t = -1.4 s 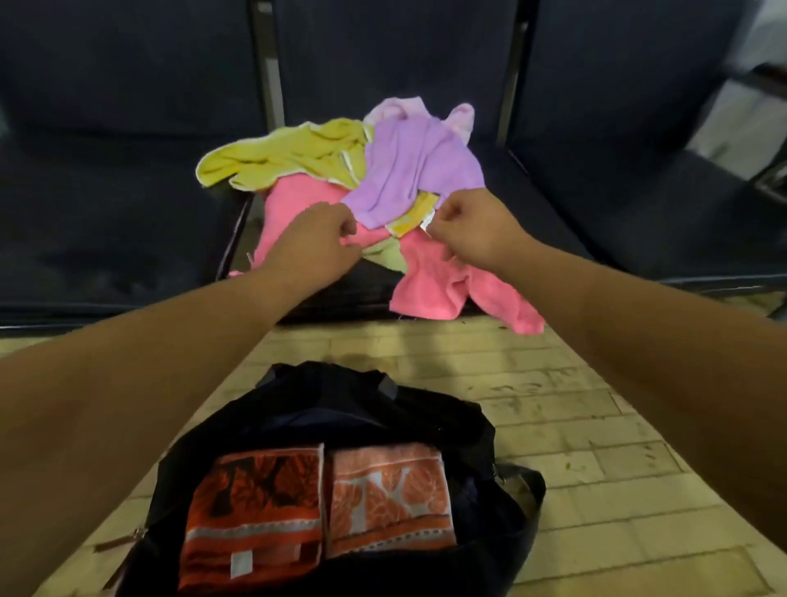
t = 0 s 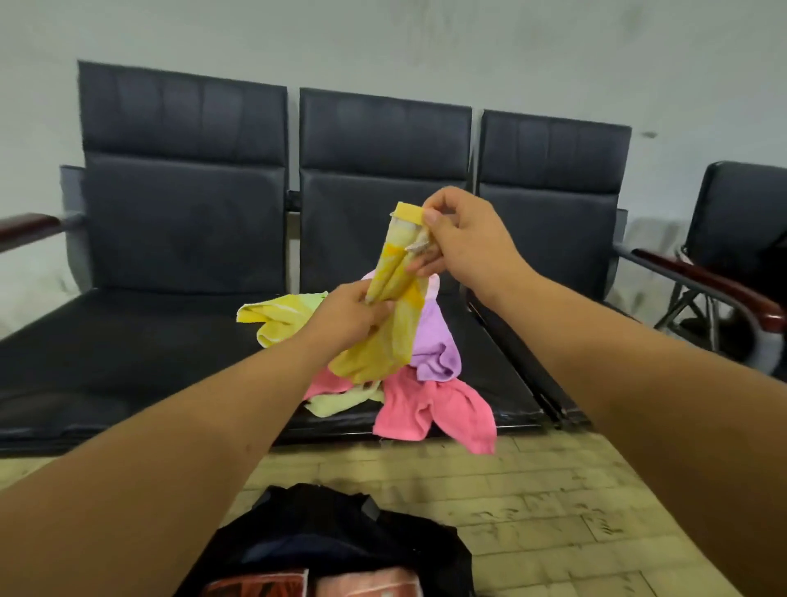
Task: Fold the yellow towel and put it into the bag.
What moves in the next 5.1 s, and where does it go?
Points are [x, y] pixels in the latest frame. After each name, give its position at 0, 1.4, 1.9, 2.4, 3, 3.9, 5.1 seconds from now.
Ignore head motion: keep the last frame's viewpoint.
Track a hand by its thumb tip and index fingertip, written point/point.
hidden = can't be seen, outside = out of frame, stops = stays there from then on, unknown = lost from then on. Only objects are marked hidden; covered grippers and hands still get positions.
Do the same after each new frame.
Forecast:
yellow towel: [387, 314] [438, 338] [373, 263] [336, 263] [268, 210] [320, 372] [274, 454]
left hand: [393, 307]/[399, 302] [418, 198]/[434, 192] outside outside unknown
right hand: [432, 214]/[421, 227] [424, 198]/[442, 198] [480, 45]/[492, 107] outside/[570, 2] outside [332, 39]/[329, 31] [291, 182]/[289, 171]

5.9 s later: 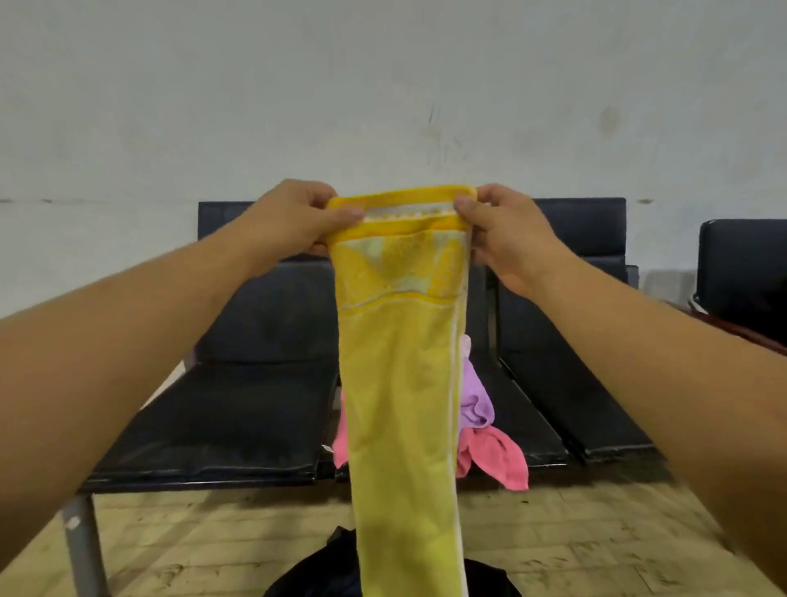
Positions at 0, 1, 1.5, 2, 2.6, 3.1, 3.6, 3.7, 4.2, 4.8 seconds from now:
yellow towel: [403, 406] [391, 491] [411, 472] [403, 489] [425, 477] [419, 491] [409, 470] [407, 471] [410, 463] [407, 478]
left hand: [366, 212]/[348, 228] [369, 357]/[395, 361] [350, 392]/[389, 415] [380, 409]/[390, 413] [389, 413]/[399, 416] [382, 425]/[394, 427] [372, 419]/[380, 416] [363, 417]/[374, 411] [364, 409]/[372, 407] [368, 418]/[356, 416]
right hand: [453, 206]/[451, 212] [452, 338]/[414, 368] [429, 402]/[412, 407] [432, 413]/[406, 428] [451, 401]/[432, 417] [444, 420]/[432, 425] [447, 422]/[440, 414] [447, 428]/[442, 416] [454, 403]/[448, 408] [449, 426]/[447, 416]

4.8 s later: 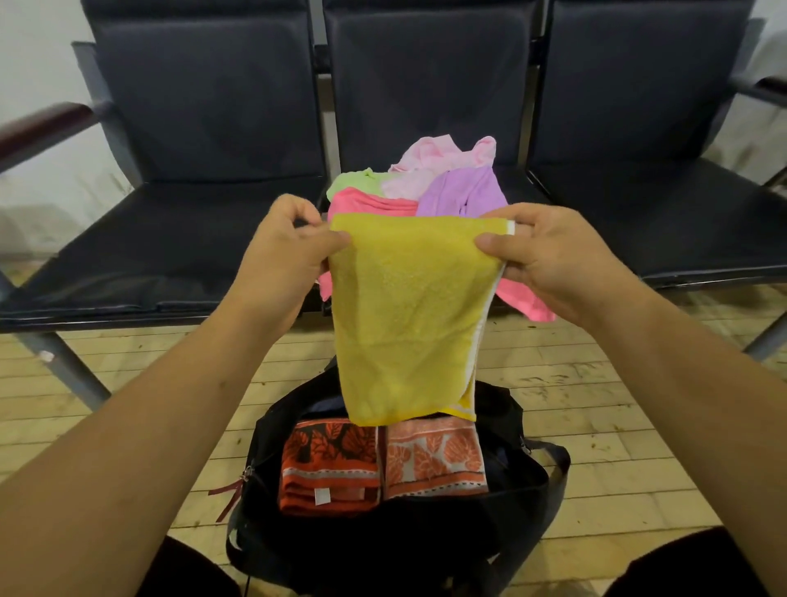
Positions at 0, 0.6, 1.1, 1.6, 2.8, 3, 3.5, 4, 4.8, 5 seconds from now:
yellow towel: [412, 314] [409, 315] [437, 292] [426, 320] [433, 312] [439, 301] [423, 294] [416, 275] [420, 440] [425, 452]
left hand: [349, 232]/[328, 228] [351, 234]/[341, 220] [402, 266]/[378, 214] [383, 228]/[402, 223] [391, 272]/[402, 255] [389, 274]/[408, 274] [376, 250]/[373, 245] [349, 216]/[351, 199] [399, 439]/[385, 418] [408, 446]/[382, 420]
right hand: [477, 243]/[474, 229] [477, 251]/[483, 236] [491, 199]/[480, 191] [518, 183]/[466, 192] [473, 232]/[451, 233] [477, 227]/[459, 229] [471, 260]/[462, 247] [481, 211]/[465, 208] [442, 424]/[451, 427] [443, 446]/[454, 445]

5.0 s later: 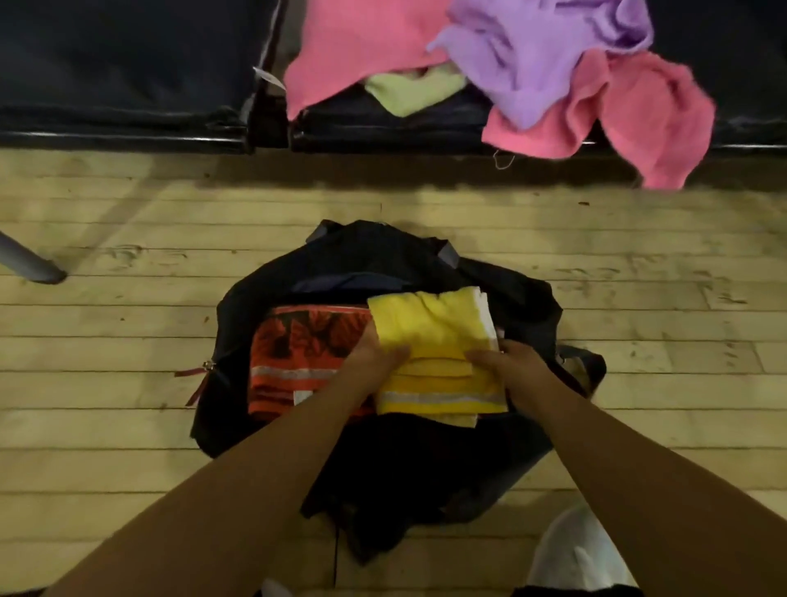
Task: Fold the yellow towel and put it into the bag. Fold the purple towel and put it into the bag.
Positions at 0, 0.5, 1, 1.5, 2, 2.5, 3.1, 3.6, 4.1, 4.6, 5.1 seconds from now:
yellow towel: [435, 352] [432, 354] [443, 356] [474, 367] stops
purple towel: [541, 43] [541, 43] [541, 43] [541, 43] [541, 43] outside hidden hidden hidden hidden hidden
left hand: [416, 348]/[383, 311] [404, 457]/[388, 436] [407, 413]/[403, 407] [410, 241]/[404, 261] outside [470, 46]/[473, 42] unknown
right hand: [461, 350]/[472, 345] [452, 383]/[470, 365] [479, 400]/[499, 387] [497, 299]/[514, 307] outside outside unknown

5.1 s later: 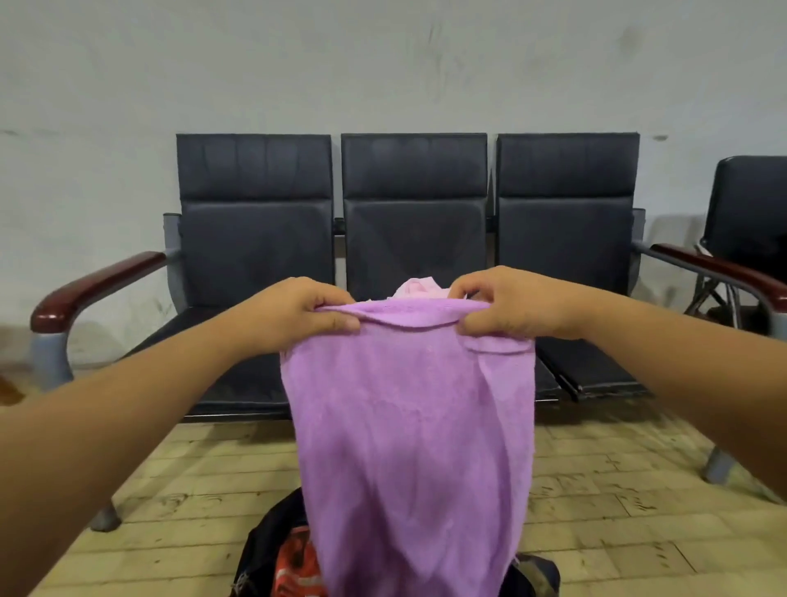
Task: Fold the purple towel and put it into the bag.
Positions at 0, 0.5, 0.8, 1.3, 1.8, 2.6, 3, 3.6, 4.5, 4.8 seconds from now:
purple towel: [412, 443] [409, 432] [397, 433] [330, 486] [360, 476] [398, 472] [381, 473] [390, 476] [393, 313] [391, 342]
left hand: [360, 324]/[361, 329] [336, 275]/[325, 286] [308, 285]/[299, 294] [331, 339]/[331, 351] [340, 328]/[340, 338] [326, 341]/[336, 341] [385, 332]/[371, 349] [351, 415]/[320, 416] [336, 95]/[324, 89] [329, 149]/[330, 130]
right hand: [456, 327]/[448, 322] [449, 319]/[452, 324] [511, 316]/[506, 331] [415, 313]/[411, 334] [353, 384]/[372, 401] [460, 360]/[451, 360] [426, 348]/[403, 357] [409, 358]/[414, 373] [463, 82]/[478, 108] [450, 148]/[441, 155]

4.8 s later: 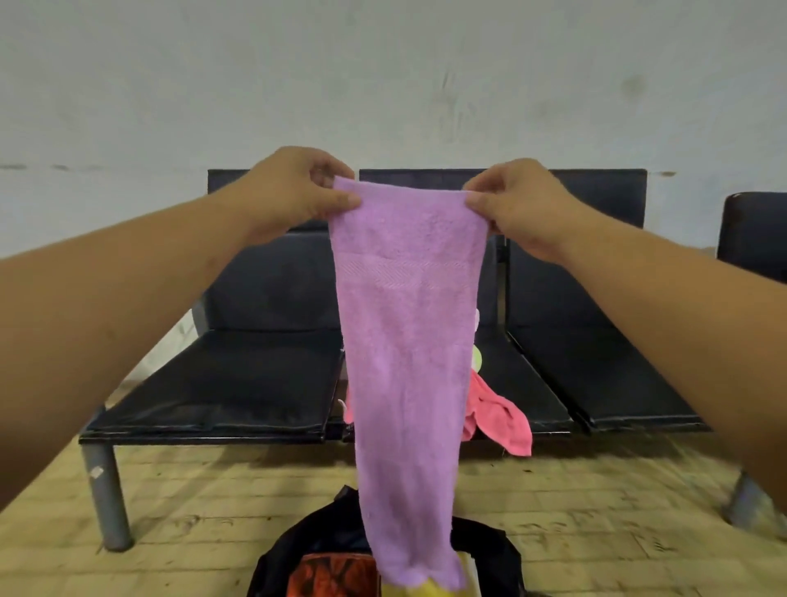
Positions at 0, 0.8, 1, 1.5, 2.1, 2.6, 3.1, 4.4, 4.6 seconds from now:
purple towel: [408, 375] [408, 425] [415, 431] [399, 456] [412, 434] [414, 449] [405, 423] [409, 434] [410, 433]
left hand: [357, 202]/[358, 185] [402, 324]/[420, 326] [393, 313]/[405, 313] [376, 351]/[407, 371] [397, 378]/[414, 383] [394, 368]/[421, 387] [381, 364]/[405, 368] [372, 381]/[365, 382] [369, 375]/[353, 378]
right hand: [464, 201]/[456, 207] [447, 297]/[441, 303] [457, 315]/[417, 343] [409, 361]/[401, 364] [444, 367]/[416, 396] [427, 376]/[418, 377] [439, 373]/[415, 380] [436, 373]/[459, 386] [442, 376]/[463, 384]

